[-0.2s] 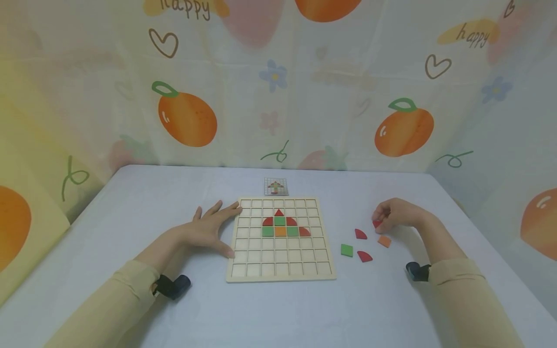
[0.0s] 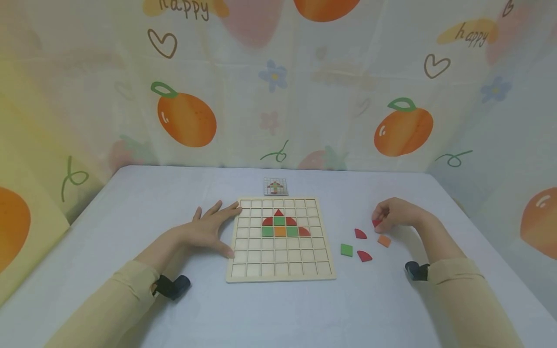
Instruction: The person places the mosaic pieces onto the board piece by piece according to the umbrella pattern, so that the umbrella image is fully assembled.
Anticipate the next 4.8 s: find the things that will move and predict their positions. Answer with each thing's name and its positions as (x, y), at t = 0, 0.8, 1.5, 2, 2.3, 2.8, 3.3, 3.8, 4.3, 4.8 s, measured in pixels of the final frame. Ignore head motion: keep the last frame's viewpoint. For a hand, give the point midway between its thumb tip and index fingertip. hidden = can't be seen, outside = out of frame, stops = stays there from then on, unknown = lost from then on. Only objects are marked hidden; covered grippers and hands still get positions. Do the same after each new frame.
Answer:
red quarter-circle tile: (377, 223) (378, 223) (360, 212) (338, 211) (329, 212) (310, 215) (290, 219) (268, 218) (256, 222) (255, 230)
right hand: (367, 226) (366, 227) (352, 214) (329, 212) (318, 214) (301, 216) (282, 217) (262, 216) (251, 218) (252, 225)

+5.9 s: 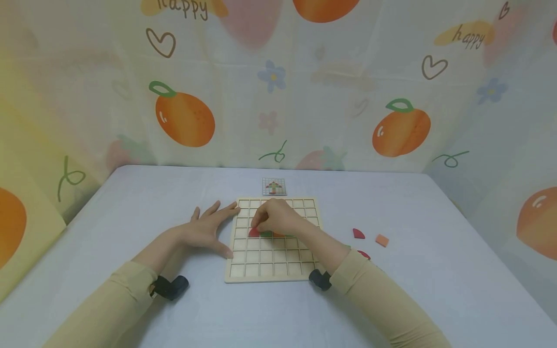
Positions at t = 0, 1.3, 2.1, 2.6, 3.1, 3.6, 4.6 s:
right hand: (251, 229) (264, 213) (307, 212) (330, 228) (337, 240) (339, 249) (339, 247)

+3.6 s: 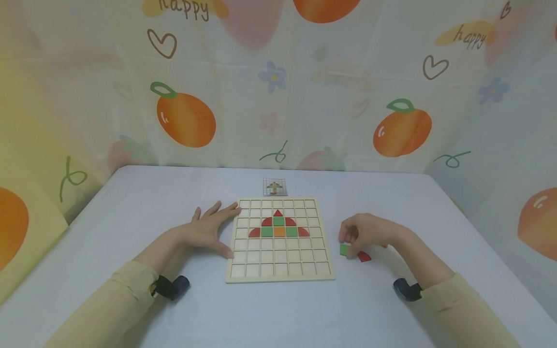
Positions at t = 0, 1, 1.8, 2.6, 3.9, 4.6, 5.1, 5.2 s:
green square tile: (345, 249) (343, 247) (335, 233) (304, 228) (280, 241) stops
right hand: (339, 249) (339, 247) (329, 228) (299, 224) (276, 236) (275, 238) (285, 226) (291, 223)

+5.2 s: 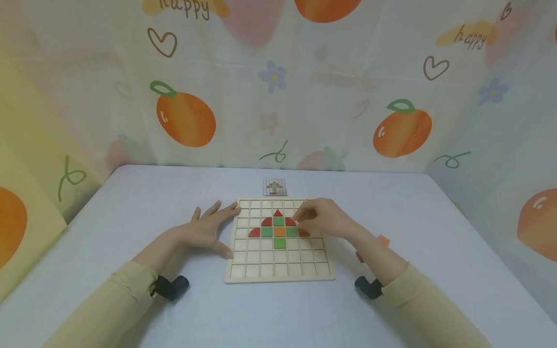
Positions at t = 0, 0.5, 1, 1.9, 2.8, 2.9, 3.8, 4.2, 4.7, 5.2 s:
orange square tile: (383, 241) (383, 241) (383, 241) (383, 241) (380, 237) (380, 237) (361, 223) (344, 220) (322, 224) (303, 232)
right hand: (291, 223) (334, 219) (363, 233) (378, 243) (376, 238) (376, 237) (356, 220) (339, 217) (314, 223) (292, 230)

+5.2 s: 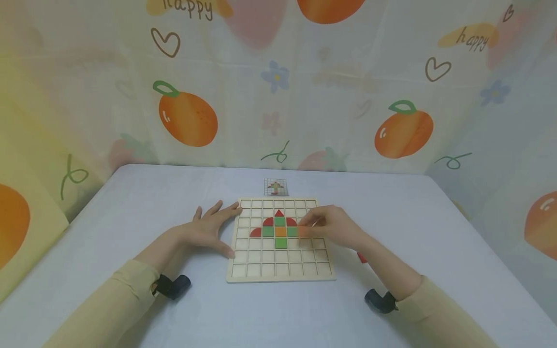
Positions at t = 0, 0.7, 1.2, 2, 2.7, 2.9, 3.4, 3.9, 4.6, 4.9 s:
orange square tile: (304, 232) (287, 241) (283, 253) stops
right hand: (293, 230) (278, 239) (277, 250) (276, 252) (292, 237) (310, 228) (341, 222) (352, 229) (353, 238) (353, 238)

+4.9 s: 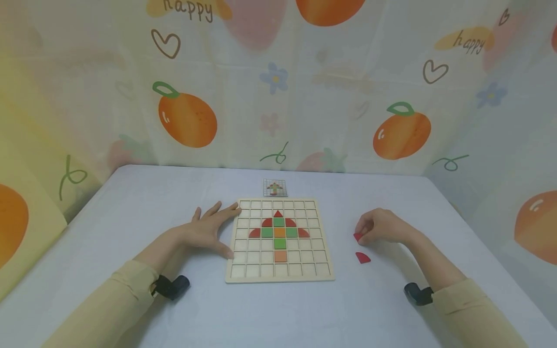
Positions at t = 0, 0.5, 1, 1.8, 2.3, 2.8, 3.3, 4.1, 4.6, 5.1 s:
red quarter-circle tile: (359, 236) (357, 234) (342, 232) (308, 245) (288, 254) (282, 269) stops
right hand: (351, 239) (349, 236) (335, 231) (301, 242) (282, 250) (274, 263) (278, 267) (287, 254) (312, 243) (340, 248)

